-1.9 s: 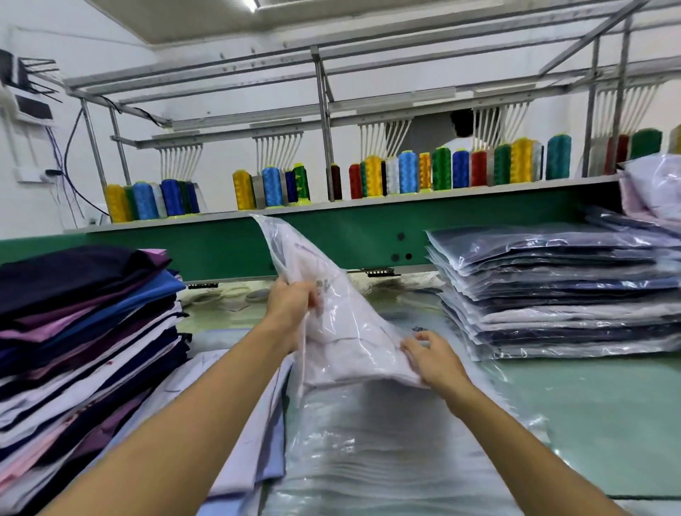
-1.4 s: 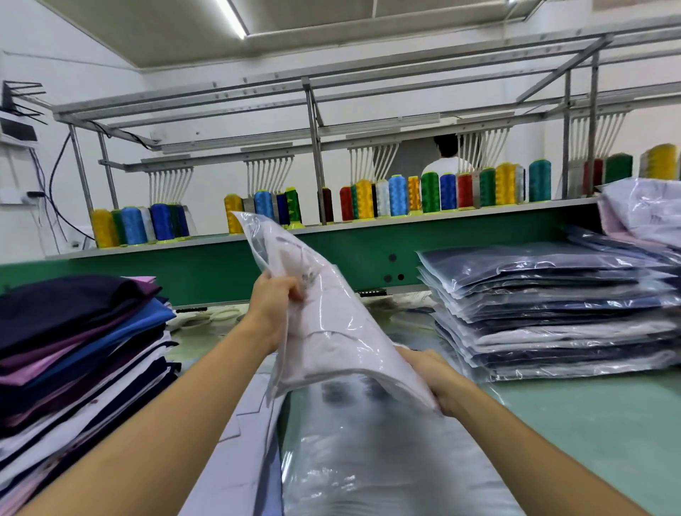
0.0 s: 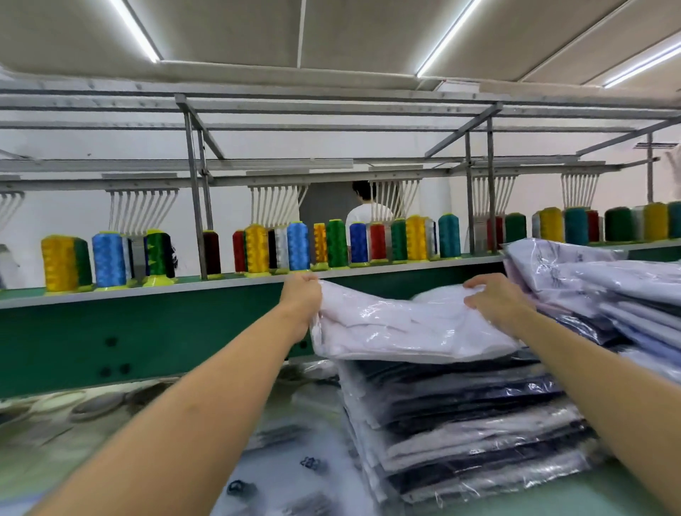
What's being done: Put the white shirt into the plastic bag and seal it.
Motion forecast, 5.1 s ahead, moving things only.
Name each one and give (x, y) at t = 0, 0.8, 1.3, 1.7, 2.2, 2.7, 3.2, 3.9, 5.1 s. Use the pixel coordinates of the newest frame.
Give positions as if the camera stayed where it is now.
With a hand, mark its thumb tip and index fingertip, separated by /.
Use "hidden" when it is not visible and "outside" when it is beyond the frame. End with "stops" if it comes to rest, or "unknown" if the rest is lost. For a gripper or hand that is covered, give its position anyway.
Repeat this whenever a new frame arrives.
bagged white shirt: (410, 325) (425, 326) (423, 325) (433, 329) stops
clear plastic bag: (293, 468) (293, 468) (293, 468) (293, 468) (293, 468) (293, 468) (293, 468) (288, 505) (293, 498)
left hand: (312, 293)/(323, 285) (389, 316)/(393, 301) (396, 319)/(392, 313) (391, 304)/(382, 301) (304, 364)/(291, 373) outside outside outside outside
right hand: (470, 300)/(465, 286) (448, 306)/(444, 305) (435, 313)/(436, 306) (444, 299)/(447, 299) (332, 360)/(343, 361) outside outside outside outside

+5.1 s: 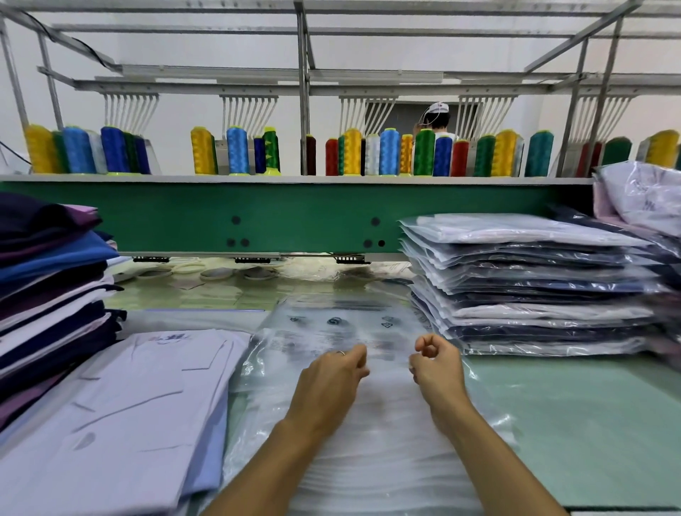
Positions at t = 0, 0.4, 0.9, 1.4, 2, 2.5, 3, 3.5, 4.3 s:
clear plastic bag: (362, 356) (361, 355) (360, 354) (362, 353) (355, 351) (352, 349) (356, 348) (357, 352) (324, 354)
left hand: (367, 362)/(354, 366) (281, 385)/(299, 371) (255, 370)/(270, 353) (313, 358)/(312, 357) (323, 365)/(308, 371) (293, 355)/(309, 359) (287, 364)/(306, 313) (279, 373)/(302, 360) (328, 379)/(337, 367)
right hand: (418, 369)/(415, 355) (438, 369)/(434, 356) (464, 369)/(456, 355) (450, 361)/(444, 351) (387, 355)/(402, 359) (427, 371)/(395, 366) (438, 370)/(412, 310) (434, 364)/(416, 356) (379, 374)/(368, 362)

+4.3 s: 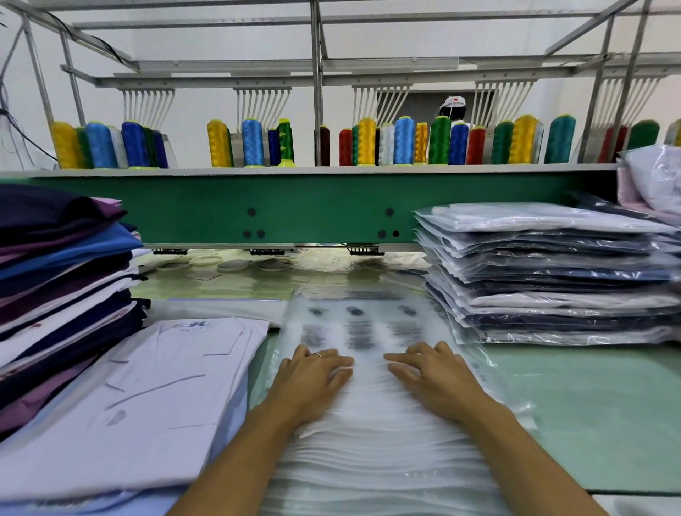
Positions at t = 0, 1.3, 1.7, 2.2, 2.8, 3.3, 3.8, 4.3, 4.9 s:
folded white shirt: (149, 394) (154, 393) (201, 403) (212, 406) (254, 358) (391, 321) (417, 307) (410, 299) (404, 329)
clear plastic bag: (367, 338) (367, 338) (367, 338) (367, 338) (367, 338) (367, 338) (349, 337) (343, 328) (342, 294)
left hand: (345, 365)/(354, 354) (194, 359)/(169, 351) (238, 318)/(234, 342) (179, 376)/(156, 375) (262, 296)/(273, 296) (323, 333)/(326, 320) (348, 365)/(320, 362) (319, 328)/(307, 333) (313, 265)/(303, 286)
right hand: (396, 361)/(385, 350) (226, 367)/(229, 377) (241, 316)/(215, 332) (253, 375)/(258, 348) (260, 285)/(236, 307) (386, 312)/(382, 298) (434, 326)/(416, 316) (440, 330)/(414, 324) (435, 348)/(427, 341)

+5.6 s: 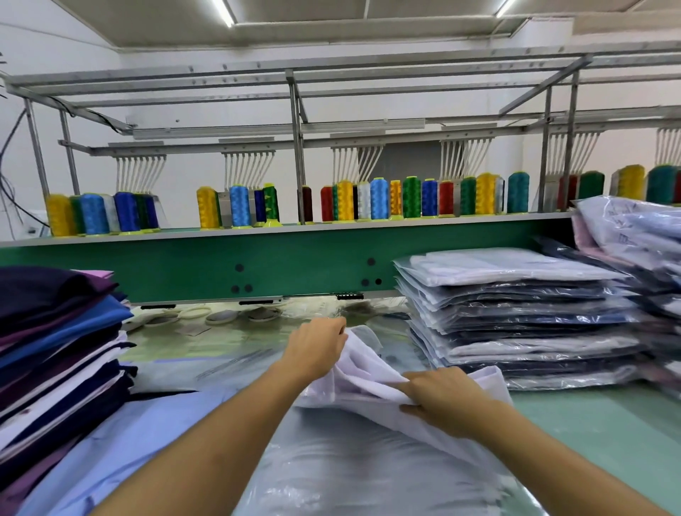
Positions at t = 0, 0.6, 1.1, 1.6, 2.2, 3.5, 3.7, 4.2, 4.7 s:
folded white shirt: (388, 394) (385, 375) (360, 367) (353, 375) (349, 389) (354, 397) (354, 397) (356, 396) (361, 404)
clear plastic bag: (335, 372) (338, 347) (357, 359) (350, 368) (350, 390) (354, 400) (354, 400) (356, 398) (361, 405)
left hand: (343, 329)/(335, 338) (334, 361)/(345, 319) (329, 424)/(336, 341) (310, 426)/(328, 357) (325, 463)/(318, 411) (274, 463)/(297, 446) (274, 475)/(292, 461) (284, 401)/(283, 405) (345, 344)/(340, 325)
right hand: (397, 400)/(382, 382) (386, 365)/(388, 363) (355, 382)/(362, 390) (348, 351)/(367, 350) (329, 451)/(342, 399) (410, 419)/(404, 404) (418, 435)/(399, 413) (419, 407)/(401, 390) (363, 348)/(364, 329)

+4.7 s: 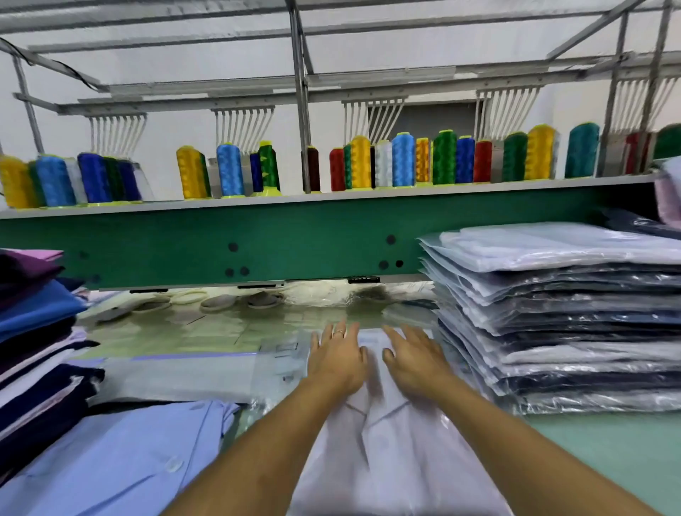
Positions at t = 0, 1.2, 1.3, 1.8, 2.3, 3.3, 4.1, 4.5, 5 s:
folded white shirt: (383, 420) (385, 420) (380, 419) (382, 420) (382, 420) (388, 433) (396, 441) (398, 441) (377, 427)
clear plastic bag: (383, 422) (385, 423) (380, 423) (383, 423) (383, 423) (388, 438) (396, 444) (398, 444) (374, 430)
left hand: (362, 343)/(355, 319) (353, 365)/(332, 337) (358, 375)/(343, 343) (354, 456)/(347, 418) (353, 462)/(307, 426) (301, 458)/(310, 416) (338, 461)/(337, 427) (321, 451)/(314, 421) (274, 429)/(256, 423)
right hand: (384, 348)/(385, 323) (406, 360)/(412, 334) (394, 371)/(396, 342) (367, 461)/(366, 417) (399, 471)/(415, 416) (379, 513)/(355, 453) (326, 494)/(331, 490) (341, 491)/(353, 498) (397, 461)/(405, 468)

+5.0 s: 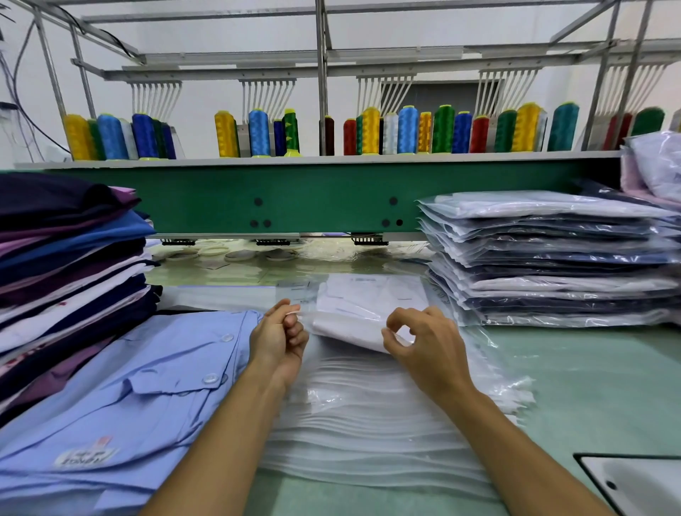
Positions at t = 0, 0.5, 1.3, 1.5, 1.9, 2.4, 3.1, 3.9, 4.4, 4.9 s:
folded white shirt: (372, 311) (368, 312) (365, 308) (364, 307) (366, 306) (365, 305) (352, 309) (333, 289) (316, 218) (428, 166)
clear plastic bag: (370, 313) (366, 313) (365, 310) (364, 309) (364, 308) (363, 307) (349, 309) (328, 288) (310, 221) (424, 168)
left hand: (300, 311)/(289, 305) (292, 315)/(278, 312) (276, 319)/(263, 317) (275, 318)/(263, 316) (275, 316)/(265, 310) (266, 311)/(269, 315) (330, 344)/(311, 322) (285, 308)/(281, 295) (245, 225)/(231, 215) (358, 160)/(356, 154)
right hand: (384, 329)/(390, 333) (409, 323)/(416, 327) (435, 315)/(441, 319) (439, 313)/(445, 317) (447, 308)/(452, 315) (451, 304)/(458, 313) (365, 350)/(372, 348) (415, 307)/(430, 299) (399, 248)/(408, 236) (532, 164)/(525, 156)

